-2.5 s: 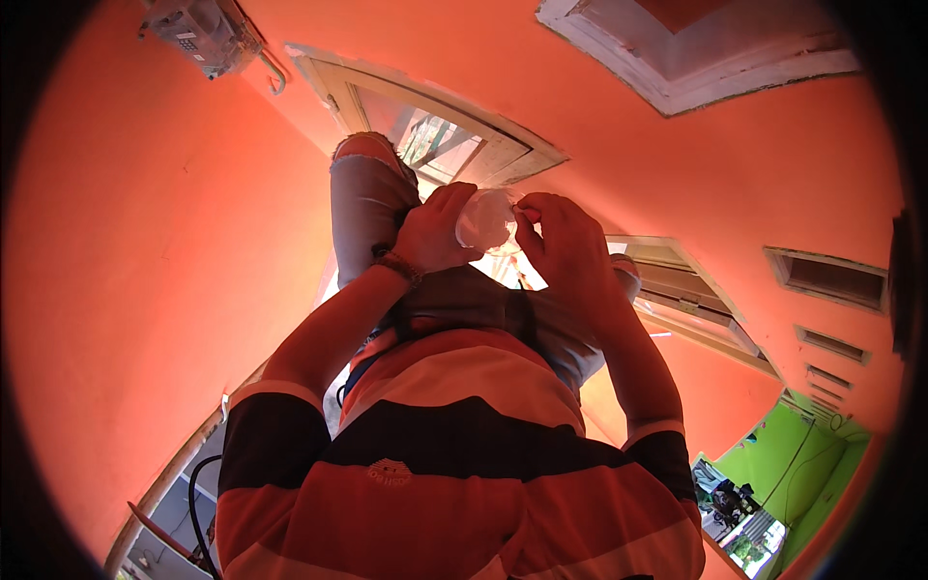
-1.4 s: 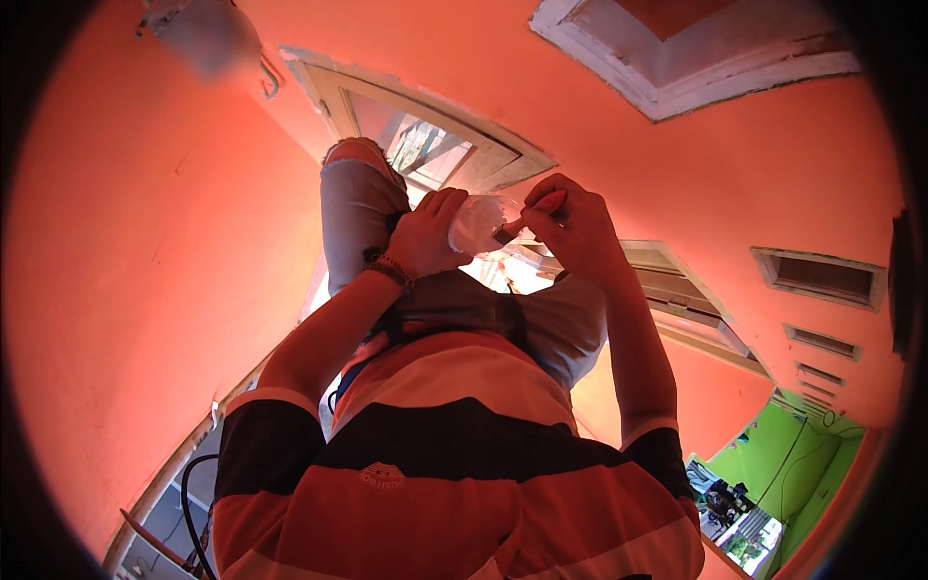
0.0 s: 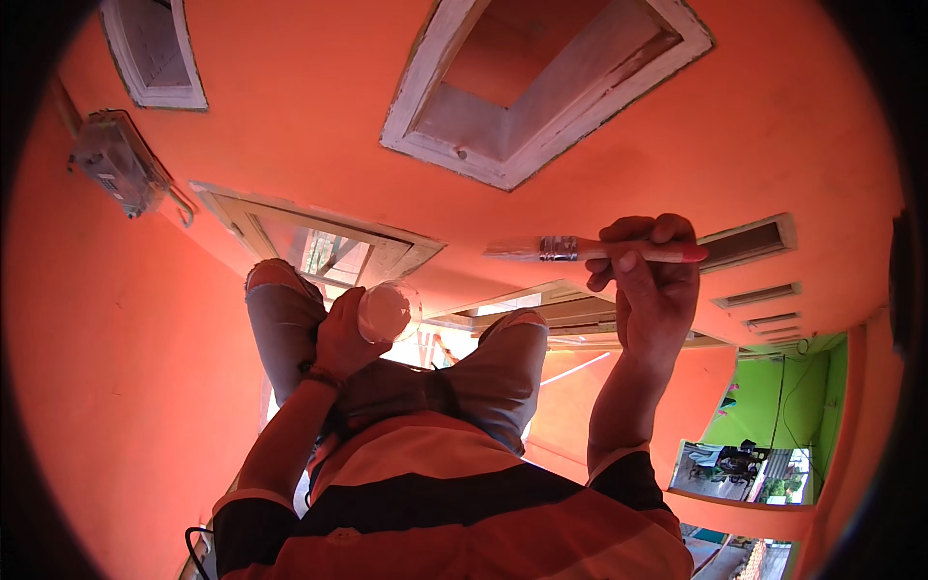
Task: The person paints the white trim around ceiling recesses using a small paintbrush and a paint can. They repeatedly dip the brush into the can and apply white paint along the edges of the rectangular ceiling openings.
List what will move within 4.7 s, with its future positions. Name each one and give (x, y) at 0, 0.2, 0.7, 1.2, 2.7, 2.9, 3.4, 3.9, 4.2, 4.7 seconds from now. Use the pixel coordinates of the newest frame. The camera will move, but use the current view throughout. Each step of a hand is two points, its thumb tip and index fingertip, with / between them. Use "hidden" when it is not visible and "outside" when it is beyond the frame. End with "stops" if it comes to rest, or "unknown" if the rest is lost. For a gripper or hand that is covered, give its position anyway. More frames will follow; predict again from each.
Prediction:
small wooden paintbrush with red handle tip: (594, 251) (666, 149) (672, 38) (672, 57) (709, 66) (708, 106) (726, 111) (700, 125) (690, 126) (716, 107)
right hand: (614, 253)/(645, 230) (666, 150)/(719, 112) (647, 37)/(684, 12) (653, 59)/(665, 21) (691, 83)/(718, 54) (686, 106)/(713, 82) (686, 150)/(711, 148) (676, 141)/(717, 148) (668, 145)/(707, 142) (662, 173)/(702, 154)

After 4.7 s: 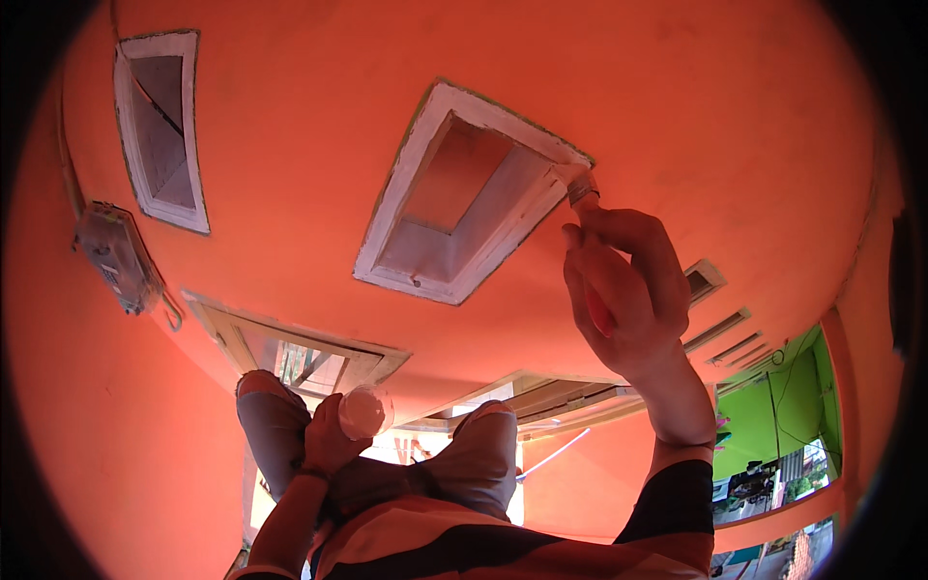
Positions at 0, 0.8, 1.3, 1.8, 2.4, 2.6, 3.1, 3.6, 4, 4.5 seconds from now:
small wooden paintbrush with red handle tip: (589, 220) (576, 244) (620, 238) (613, 243) (602, 215) (590, 249) (575, 233) (548, 251) (554, 248) (602, 232)
right hand: (558, 278)/(574, 263) (543, 301)/(560, 286) (597, 262)/(620, 267) (617, 253)/(632, 243) (588, 221)/(616, 209) (566, 247)/(597, 242) (554, 263)/(568, 236) (538, 266)/(551, 262) (541, 264)/(550, 255) (577, 249)/(593, 236)

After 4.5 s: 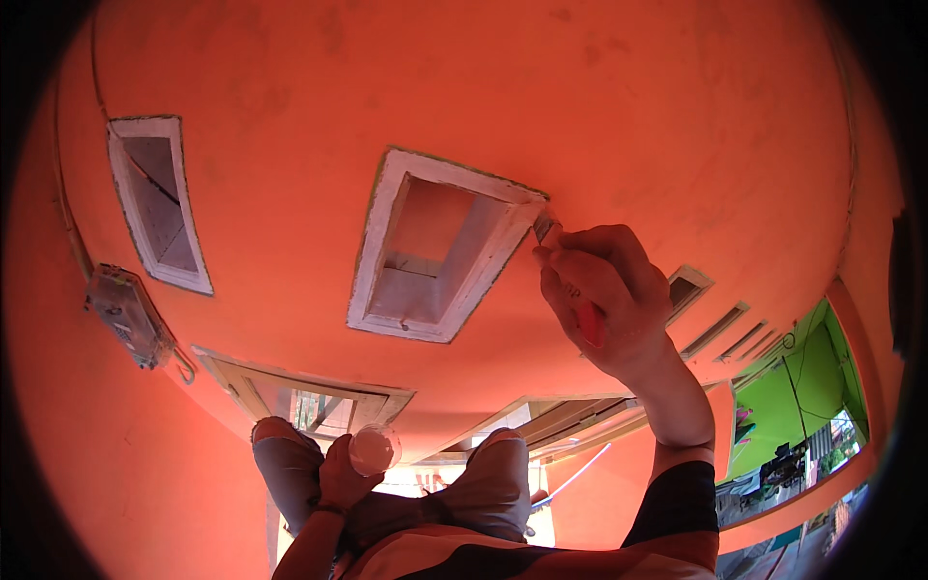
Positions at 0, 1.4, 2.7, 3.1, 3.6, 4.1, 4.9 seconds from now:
small wooden paintbrush with red handle tip: (560, 264) (523, 298) (500, 302) (501, 294) (475, 306) (453, 349) (415, 449)
right hand: (540, 282)/(547, 271) (507, 305)/(541, 315) (469, 296)/(492, 326) (467, 300)/(478, 307) (455, 328)/(457, 323) (434, 379)/(443, 375) (408, 454)/(408, 447)

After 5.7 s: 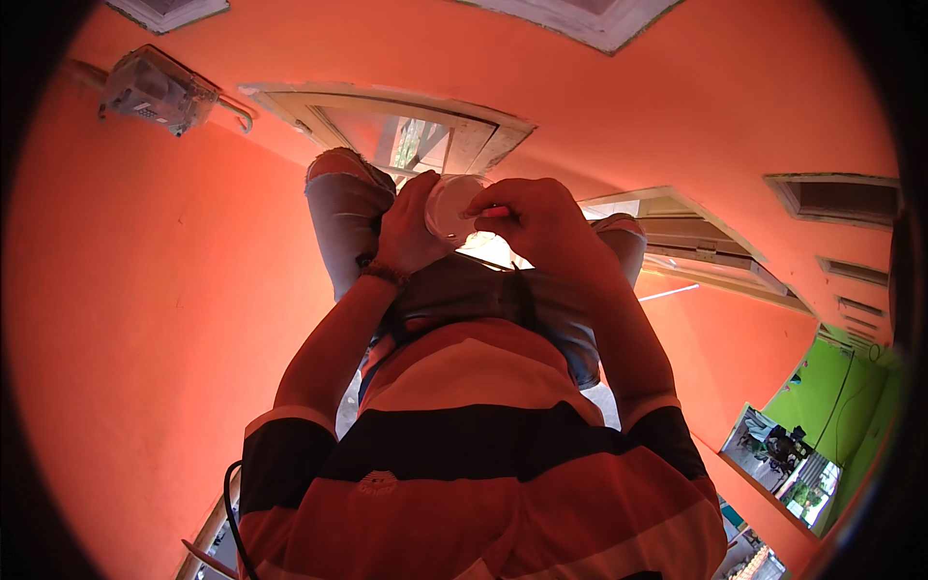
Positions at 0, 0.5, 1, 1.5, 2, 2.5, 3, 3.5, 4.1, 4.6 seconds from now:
right hand: (481, 223)/(478, 209) (490, 228)/(486, 215) (484, 231)/(481, 217) (465, 219)/(484, 207) (456, 217)/(482, 207) (468, 212)/(489, 200) (475, 217)/(480, 203) (480, 213)/(487, 200) (495, 225)/(482, 218) (502, 192)/(502, 203)

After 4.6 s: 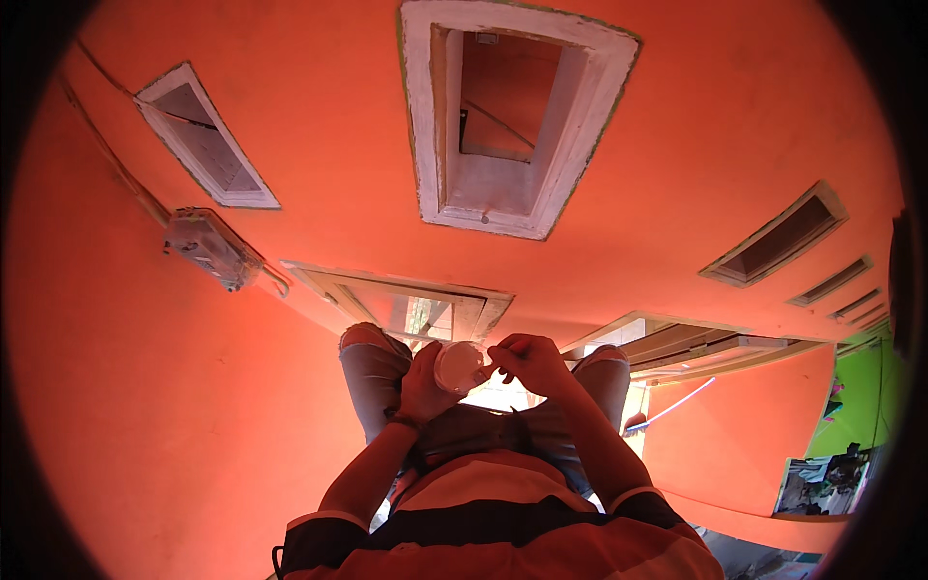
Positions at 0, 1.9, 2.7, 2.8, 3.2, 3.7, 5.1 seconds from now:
small wooden paintbrush with red handle tip: (493, 367) (478, 169) (507, 123) (485, 114) (475, 119) (454, 113) (403, 107)
clear plastic cup of white paint: (460, 367) (402, 350) (399, 346) (399, 348) (398, 350) (401, 349) hidden
left hand: (467, 385)/(439, 343) (433, 369)/(397, 327) (426, 359)/(398, 325) stops
right hand: (491, 352)/(494, 360) (425, 220)/(453, 186) (436, 156)/(470, 133) (430, 157)/(462, 132) (419, 163)/(449, 144) (409, 163)/(435, 145) (364, 162)/(396, 134)

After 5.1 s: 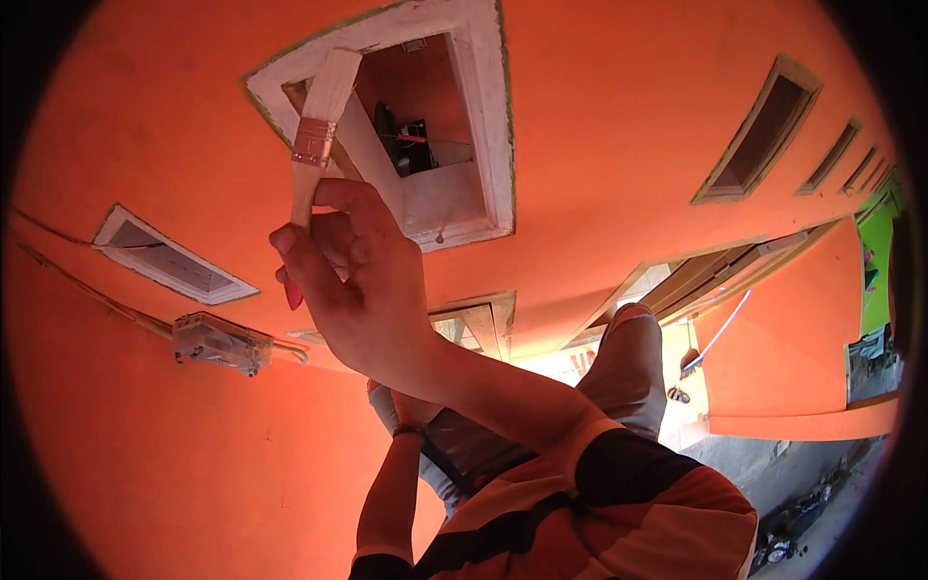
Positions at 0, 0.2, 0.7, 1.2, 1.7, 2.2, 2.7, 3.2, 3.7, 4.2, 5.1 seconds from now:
small wooden paintbrush with red handle tip: (309, 167) (394, 137) (381, 133) (324, 168) (349, 198) (353, 188) (390, 161) (373, 151) (327, 175) (322, 181) (338, 186)
right hand: (294, 234)/(314, 195) (337, 198)/(363, 164) (344, 200)/(366, 163) (324, 230)/(338, 193) (338, 261)/(352, 217) (334, 250)/(349, 208) (353, 222)/(376, 178) (346, 218)/(362, 178) (329, 240)/(338, 197) (327, 240)/(337, 198) (339, 245)/(351, 202)

